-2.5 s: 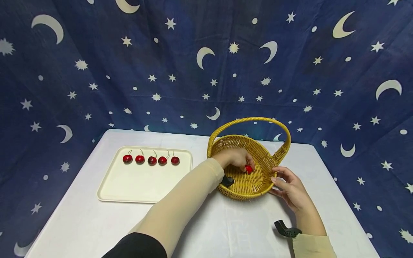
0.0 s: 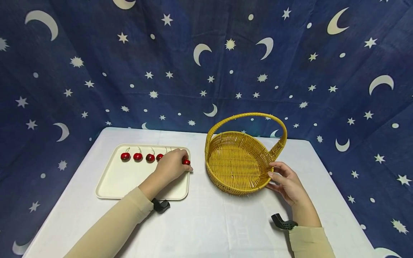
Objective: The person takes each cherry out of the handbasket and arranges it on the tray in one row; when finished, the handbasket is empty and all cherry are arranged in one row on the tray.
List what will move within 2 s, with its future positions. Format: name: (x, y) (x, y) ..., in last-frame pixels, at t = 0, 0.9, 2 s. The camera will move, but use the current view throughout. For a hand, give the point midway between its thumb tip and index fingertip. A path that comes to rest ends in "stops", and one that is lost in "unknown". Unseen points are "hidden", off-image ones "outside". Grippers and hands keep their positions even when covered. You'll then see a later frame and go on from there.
left hand: (190, 166) (185, 162) (170, 149)

